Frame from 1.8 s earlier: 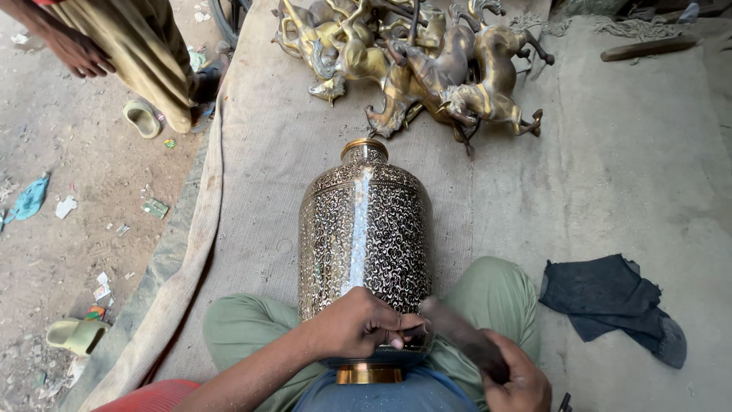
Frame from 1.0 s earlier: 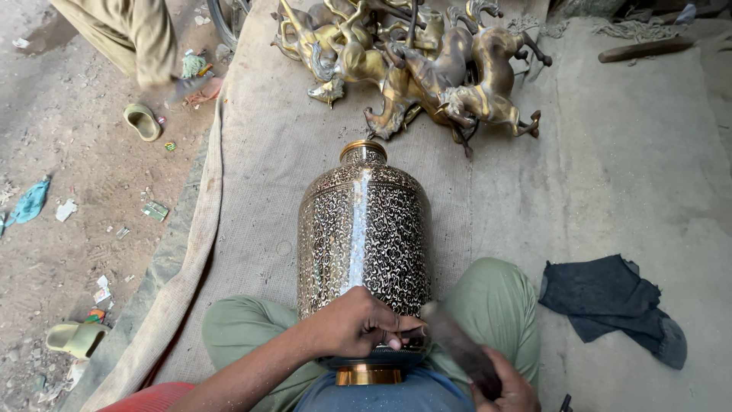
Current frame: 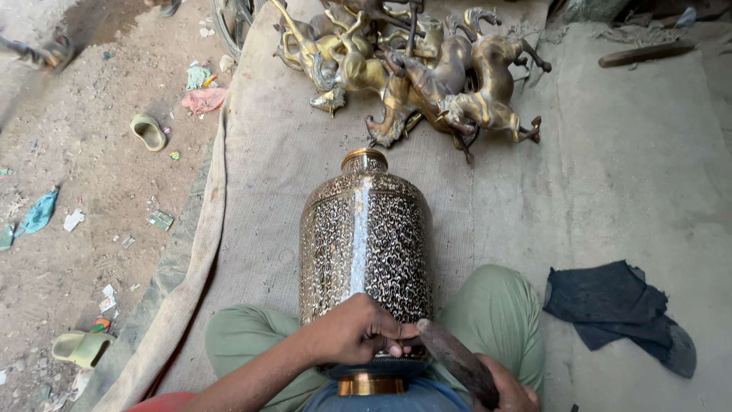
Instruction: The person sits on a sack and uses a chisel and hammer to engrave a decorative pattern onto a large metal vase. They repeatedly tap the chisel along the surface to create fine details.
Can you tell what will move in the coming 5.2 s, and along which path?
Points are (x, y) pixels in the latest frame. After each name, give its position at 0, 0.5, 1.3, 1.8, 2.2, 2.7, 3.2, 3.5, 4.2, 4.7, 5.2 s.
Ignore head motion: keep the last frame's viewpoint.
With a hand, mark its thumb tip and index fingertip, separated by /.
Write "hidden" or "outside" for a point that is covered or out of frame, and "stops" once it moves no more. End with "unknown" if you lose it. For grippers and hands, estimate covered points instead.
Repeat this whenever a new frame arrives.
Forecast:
dark wooden mallet stick: (460, 362) (471, 341) (470, 349) (496, 352) (482, 355) (494, 355) (463, 352) (467, 339) (542, 339) (462, 350) (496, 356)
small metal chisel: (413, 340) (420, 332) (420, 334) (421, 336) (421, 337) (423, 336) (424, 333) (430, 333) stops
left hand: (388, 343)/(423, 335) (384, 339)/(426, 326) (392, 341)/(430, 325) (389, 342)/(429, 330) (388, 341)/(426, 330) (393, 344)/(423, 335) (394, 336)/(428, 331) (399, 338)/(439, 327) (402, 341)/(439, 322) (401, 340)/(436, 329) (396, 340)/(435, 329)
right hand: (463, 378)/(476, 343) (476, 375)/(486, 341) (486, 376)/(490, 340) (482, 383)/(492, 345) (475, 385)/(486, 347) (473, 391)/(478, 347) (472, 382)/(491, 348) (479, 375)/(492, 338) (489, 361)/(508, 334) (484, 376)/(490, 343) (481, 380)/(491, 347)

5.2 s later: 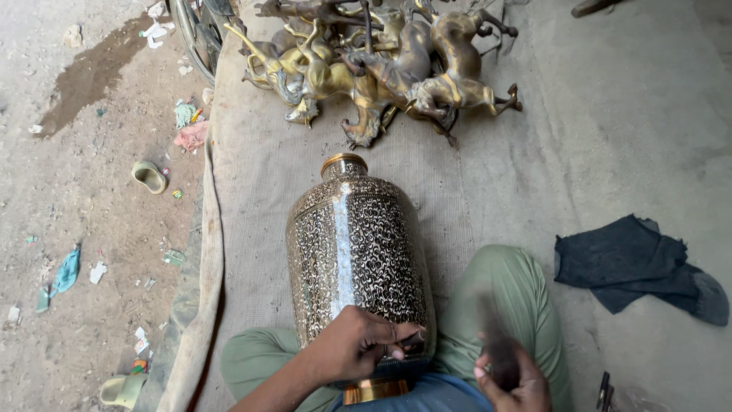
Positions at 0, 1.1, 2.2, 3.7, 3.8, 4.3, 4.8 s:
dark wooden mallet stick: (498, 346) (462, 348) (442, 304) (434, 283) (429, 289) (432, 268) (427, 296)
small metal chisel: (414, 339) (414, 337) (367, 321) (375, 326) (376, 326) (377, 324) (379, 331)
left hand: (381, 349)/(418, 332) (382, 349)/(419, 335) (377, 334)/(365, 300) (374, 341)/(372, 313) (372, 338)/(372, 315) (371, 341)/(374, 311) (377, 337)/(378, 312)
right hand: (486, 372)/(491, 336) (480, 372)/(481, 340) (469, 333)/(471, 295) (474, 289)/(438, 265) (470, 291)/(437, 261) (475, 290)/(436, 259) (475, 288)/(431, 259)

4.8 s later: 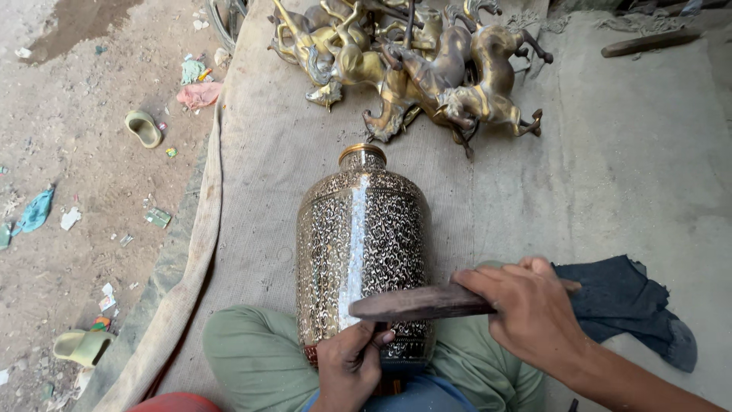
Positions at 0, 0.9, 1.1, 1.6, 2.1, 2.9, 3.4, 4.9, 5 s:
dark wooden mallet stick: (440, 302) (482, 223) (448, 257) (431, 275) (439, 261) (447, 257) (458, 248) (431, 268) (425, 285)
left hand: (375, 333)/(383, 309) (370, 338)/(373, 309) (369, 339)/(373, 320) (366, 337)/(370, 308) (369, 336)/(371, 308) (375, 334)/(376, 304) (366, 339)/(366, 307) stops
right hand: (489, 303)/(452, 267) (474, 288)/(464, 252) (489, 301)/(454, 264) (480, 288)/(449, 258) (481, 291)/(444, 259) (470, 289)/(449, 249) (472, 279)/(451, 248) (473, 292)/(434, 263) (468, 291)/(437, 256)

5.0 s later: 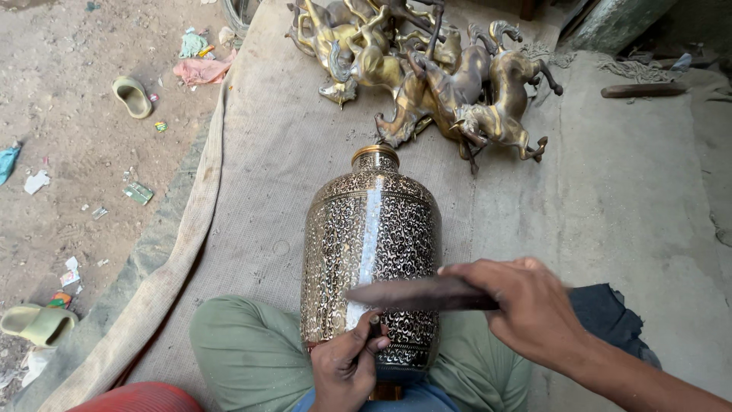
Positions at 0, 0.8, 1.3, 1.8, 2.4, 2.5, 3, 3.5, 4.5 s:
dark wooden mallet stick: (440, 294) (438, 307) (469, 223) (463, 217) (425, 283) (434, 265) (423, 294) (438, 282) (412, 288)
small metal chisel: (375, 327) (377, 335) (370, 328) (367, 325) (367, 326) (368, 326) (368, 327) (363, 326) (360, 327)
left hand: (366, 335)/(377, 314) (369, 340)/(379, 309) (369, 339)/(370, 312) (366, 338)/(368, 305) (366, 335)/(370, 318) (366, 337)/(369, 313) (364, 335)/(371, 313) (363, 337)/(362, 306) (365, 333)/(359, 304)
right hand: (482, 305)/(455, 267) (485, 306)/(456, 270) (461, 292)/(444, 251) (459, 270)/(444, 225) (467, 292)/(434, 261) (469, 293)/(435, 265) (463, 293)/(431, 261) (487, 278)/(445, 254) (454, 282)/(422, 258)

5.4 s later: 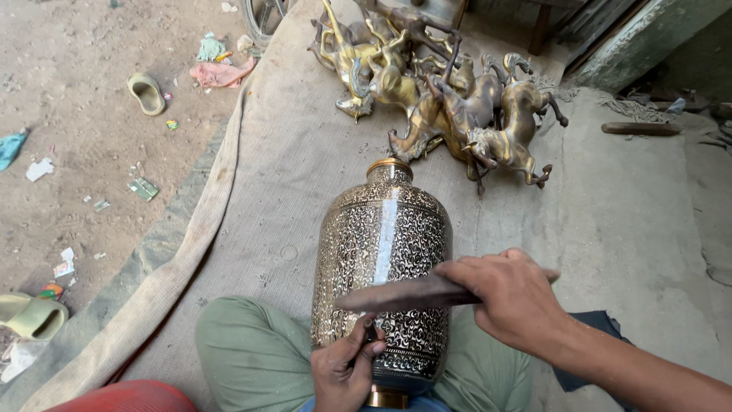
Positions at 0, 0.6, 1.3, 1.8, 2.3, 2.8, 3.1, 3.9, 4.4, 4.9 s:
dark wooden mallet stick: (427, 293) (425, 303) (432, 263) (419, 275) (384, 272) (393, 267) (405, 294) (403, 293) (405, 284) (425, 272)
small metal chisel: (371, 332) (366, 335) (331, 314) (353, 329) (351, 328) (352, 330) (353, 331) (354, 330) (352, 327) (360, 332)
left hand: (376, 340)/(372, 314) (374, 342)/(370, 314) (345, 331)/(331, 298) (363, 340)/(352, 306) (363, 341)/(350, 310) (361, 342)/(353, 316) (363, 341)/(357, 316) (363, 342)/(358, 315) (362, 338)/(359, 313) (364, 344)/(359, 310)
right hand: (469, 293)/(438, 261) (469, 307)/(434, 267) (481, 295)/(463, 265) (455, 281)/(430, 253) (428, 287)/(405, 257) (447, 292)/(411, 270) (459, 293)/(418, 262) (446, 301)/(420, 274) (444, 297)/(422, 267) (475, 282)/(440, 256)

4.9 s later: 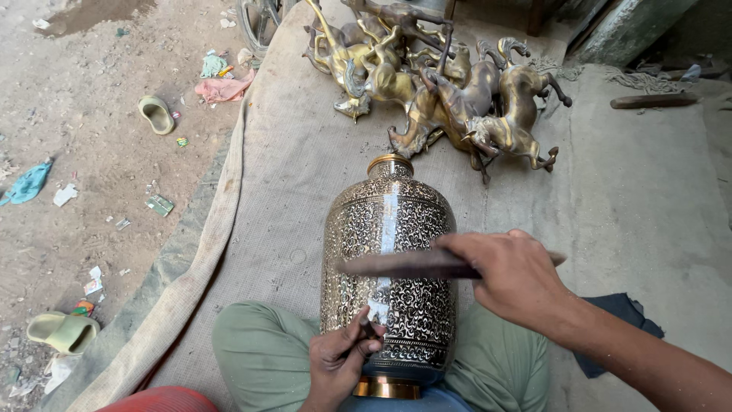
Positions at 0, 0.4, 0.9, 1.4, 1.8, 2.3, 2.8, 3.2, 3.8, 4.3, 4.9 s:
dark wooden mallet stick: (427, 264) (426, 291) (420, 305) (429, 284) (428, 295) (427, 289) (431, 298) (446, 262) (464, 297) (476, 319) (482, 316)
small metal chisel: (368, 328) (368, 331) (367, 335) (369, 332) (368, 332) (368, 330) (372, 325) (373, 323) (390, 330) stops
left hand: (373, 340)/(365, 306) (374, 343)/(373, 322) (374, 342)/(377, 325) (373, 343)/(376, 321) (371, 339)/(378, 326) (370, 342)/(376, 323) (373, 334)/(379, 316) (377, 336)/(380, 305) (371, 333)/(400, 315) (374, 331)/(398, 324) (374, 333)/(397, 327)
right hand: (477, 272)/(440, 248) (461, 302)/(431, 282) (469, 305)/(436, 279) (461, 314)/(440, 281) (460, 312)/(446, 277) (469, 312)/(439, 281) (474, 300)/(443, 273) (460, 304)/(441, 272) (474, 330)/(473, 292) (484, 347)/(474, 308) (484, 358)/(475, 314)

